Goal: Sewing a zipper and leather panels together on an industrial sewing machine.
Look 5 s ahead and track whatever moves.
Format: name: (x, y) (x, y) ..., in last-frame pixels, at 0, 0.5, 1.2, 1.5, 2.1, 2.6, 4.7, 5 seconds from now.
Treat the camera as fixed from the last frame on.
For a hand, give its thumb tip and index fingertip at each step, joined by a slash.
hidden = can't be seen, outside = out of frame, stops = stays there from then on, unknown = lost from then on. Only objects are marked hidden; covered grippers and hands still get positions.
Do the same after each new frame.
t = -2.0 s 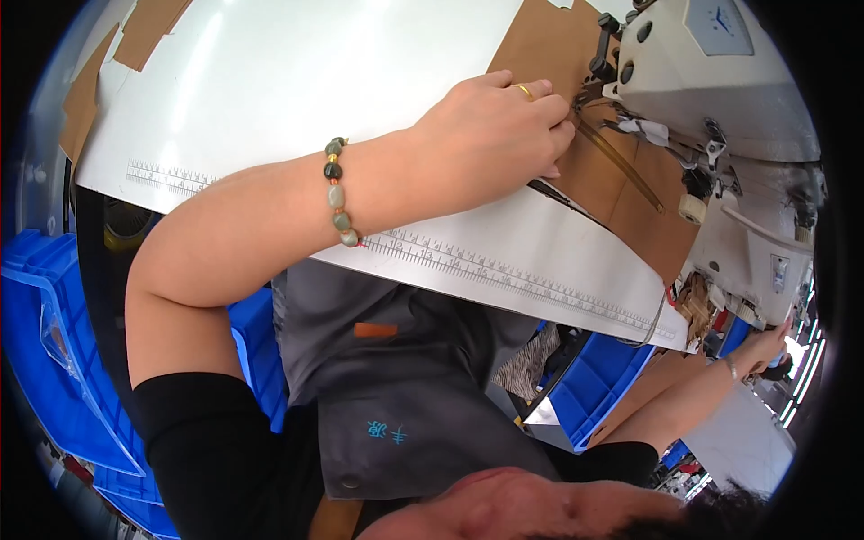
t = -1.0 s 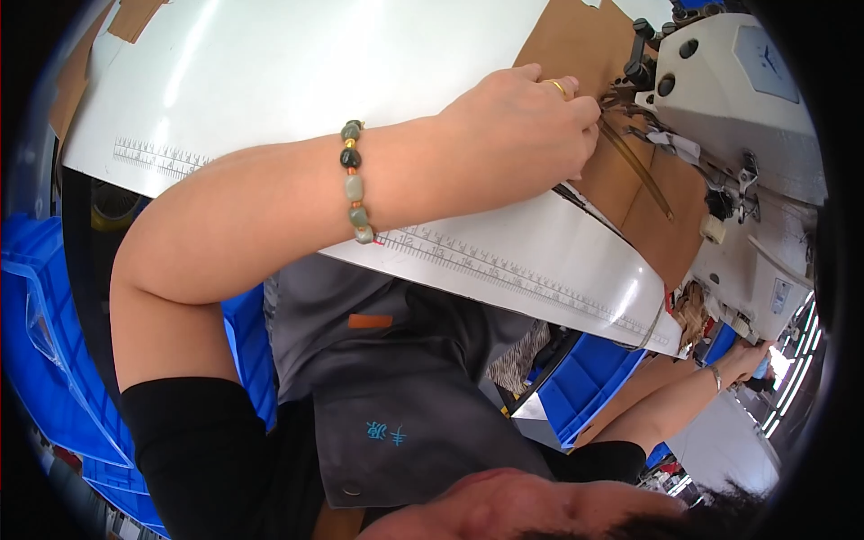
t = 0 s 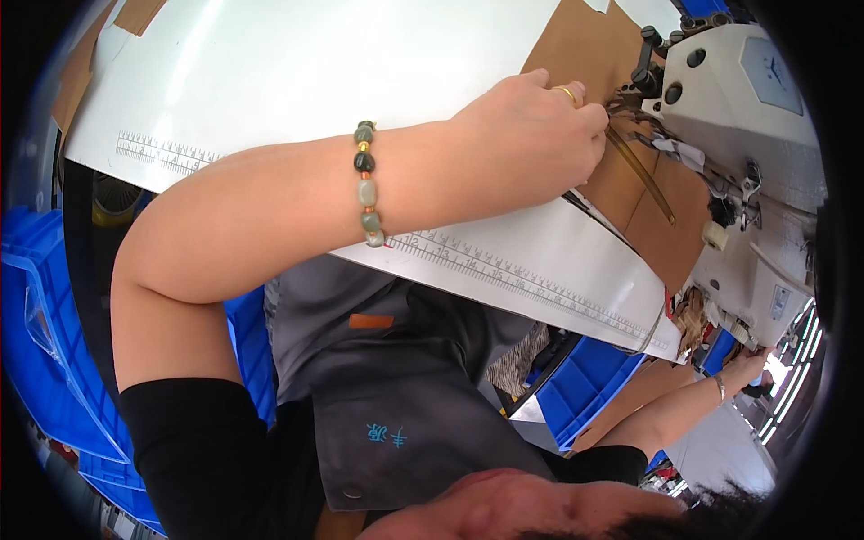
left hand: (567, 172)/(582, 130) (563, 169)/(583, 127) (556, 169)/(588, 132) (551, 161)/(572, 122) (551, 164)/(571, 124) (552, 158)/(572, 119) (558, 153)/(573, 119) (555, 150)/(575, 118)
right hand: (770, 345)/(766, 337) (767, 349)/(764, 336) (741, 330)/(744, 321) (605, 170)/(608, 162) (598, 171)/(597, 155) (599, 165)/(599, 150) (752, 343)/(749, 331) (763, 340)/(759, 326)

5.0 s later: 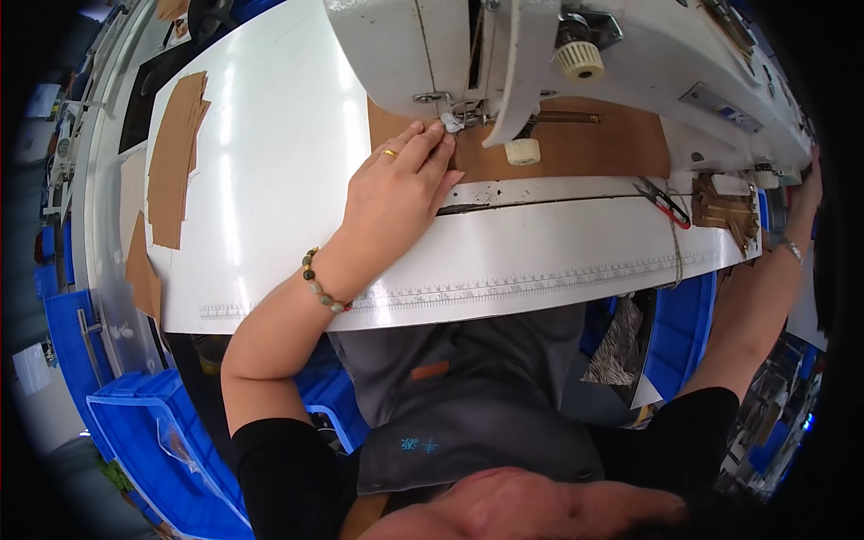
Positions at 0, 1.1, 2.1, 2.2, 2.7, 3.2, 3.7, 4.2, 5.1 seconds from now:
brown leather panel with brass zipper: (527, 124) (537, 209) (501, 227) stops
red-handled thread snips: (666, 204) (675, 197) (682, 212) stops
left hand: (453, 176)/(446, 143) (514, 230)/(520, 192) (446, 202)/(442, 156) (453, 208)/(442, 158) (462, 223)/(448, 158) stops

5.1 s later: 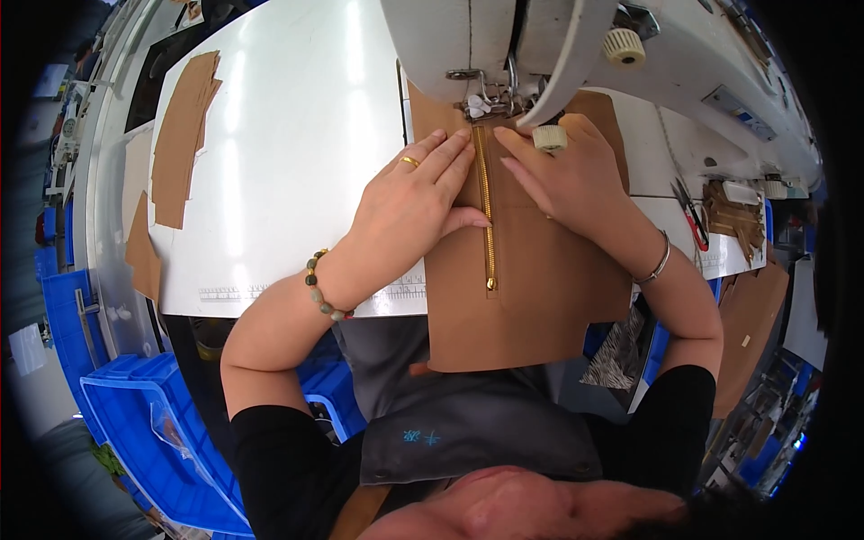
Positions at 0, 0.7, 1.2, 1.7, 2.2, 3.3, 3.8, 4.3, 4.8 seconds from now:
brown leather panel with brass zipper: (517, 216) (516, 214) (517, 210) (517, 204) (520, 202) (519, 198) (519, 198) (526, 195) (534, 189)
left hand: (477, 220)/(465, 146) (474, 222)/(466, 147) (477, 216)/(465, 141) (451, 213)/(446, 161) (442, 328)/(463, 283) (466, 295)/(475, 279) (460, 298)/(474, 286) (480, 300)/(484, 275) (483, 299)/(487, 274)
right hand: (508, 167)/(514, 147) (498, 207)/(491, 145) (497, 204)/(491, 141) (495, 306)/(489, 233) (513, 340)/(491, 287) (545, 326)/(501, 291) (554, 326)/(504, 287) (668, 193)/(663, 160) (601, 241)/(580, 216)

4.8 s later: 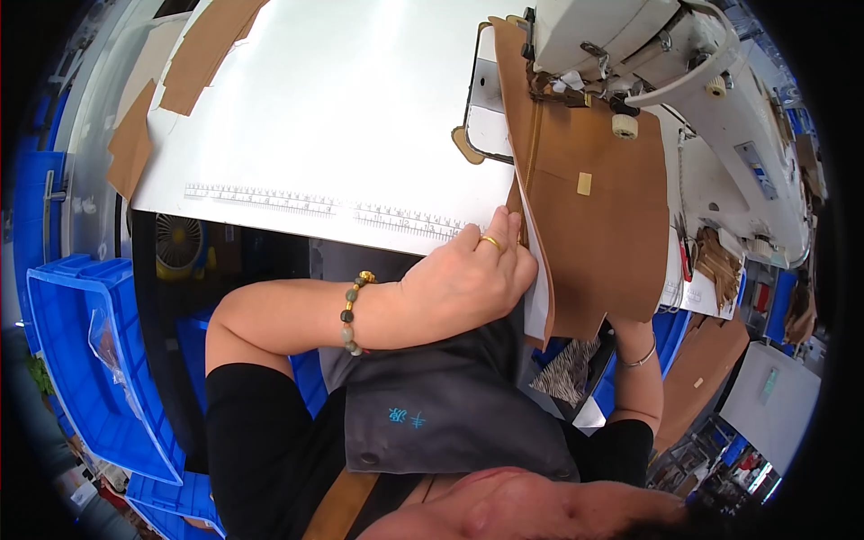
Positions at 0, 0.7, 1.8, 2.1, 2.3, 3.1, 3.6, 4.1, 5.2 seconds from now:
brown leather panel with brass zipper: (564, 178) (563, 179) (545, 182) (545, 180) (548, 182) (546, 182) (547, 171) (555, 135) (555, 130)
left hand: (493, 264)/(505, 240) (495, 265)/(499, 247) (457, 299)/(485, 271) (416, 206)/(447, 183) (481, 241)/(507, 165) (486, 261)/(514, 174) (488, 251)/(514, 169) (498, 192)/(515, 115) (489, 219)/(511, 161)
right hand: (606, 244)/(591, 218) (612, 196)/(603, 179) (513, 279)/(506, 236) (510, 286)/(505, 241) (511, 285)/(507, 244) (512, 252)/(527, 180) (515, 255)/(529, 177) (517, 197)/(533, 130) (525, 196)/(526, 161)

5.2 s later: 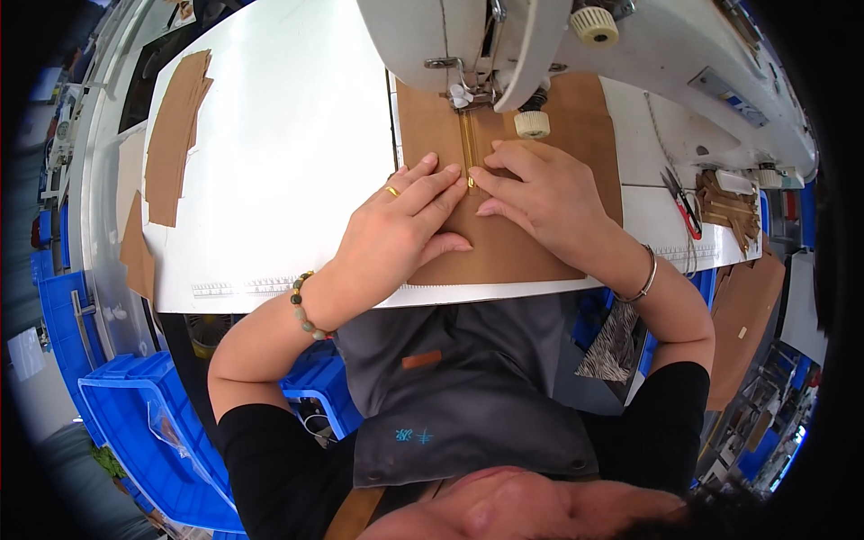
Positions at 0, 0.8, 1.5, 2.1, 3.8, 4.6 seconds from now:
brown leather panel with brass zipper: (497, 132) (494, 109) (494, 100) (491, 101) (494, 108) (493, 108)
left hand: (458, 246)/(460, 183) (459, 202)/(459, 139) (461, 180)/(457, 132) (461, 191)/(460, 132) (465, 180)/(454, 125) (464, 179)/(453, 125)
right hand: (488, 213)/(477, 177) (485, 194)/(478, 144) (483, 185)/(473, 126) (483, 183)/(476, 124) (478, 181)/(473, 122) (483, 172)/(471, 121)

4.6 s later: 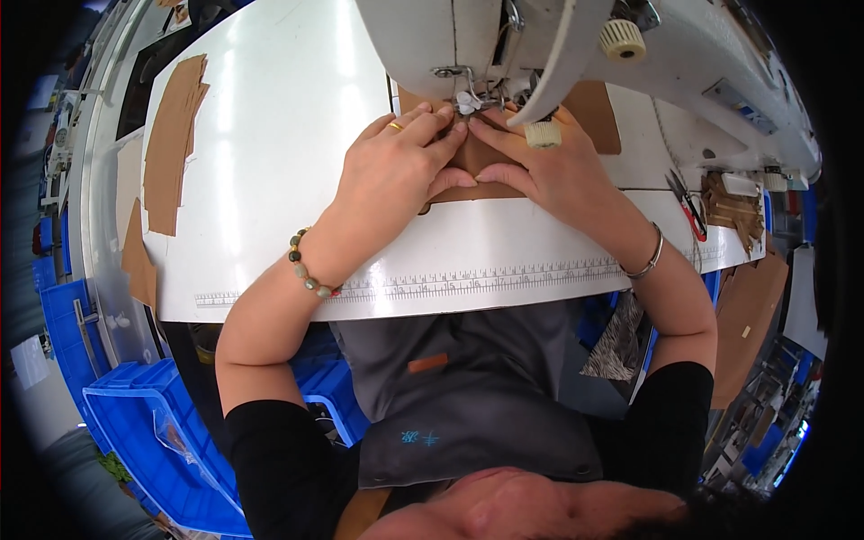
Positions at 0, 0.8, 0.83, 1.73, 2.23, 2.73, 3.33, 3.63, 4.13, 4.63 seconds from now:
brown leather panel with brass zipper: (497, 111) (499, 109) (499, 108) (533, 158) (535, 160) (538, 158) (538, 155) (536, 152) (535, 146) (541, 145)
left hand: (468, 184)/(456, 129) (470, 181)/(451, 126) (468, 176)/(450, 124) (468, 215)/(450, 138) (470, 217)/(455, 138) (470, 215)/(453, 135) (471, 206)/(455, 128) stops
right hand: (488, 177)/(475, 125) (480, 180)/(475, 131) (479, 181)/(474, 132) (487, 195)/(484, 140) (485, 198)/(494, 151) (481, 192)/(493, 145) (480, 184)/(501, 146) (481, 182)/(498, 144) (484, 174)/(508, 140) (570, 76)/(556, 69)

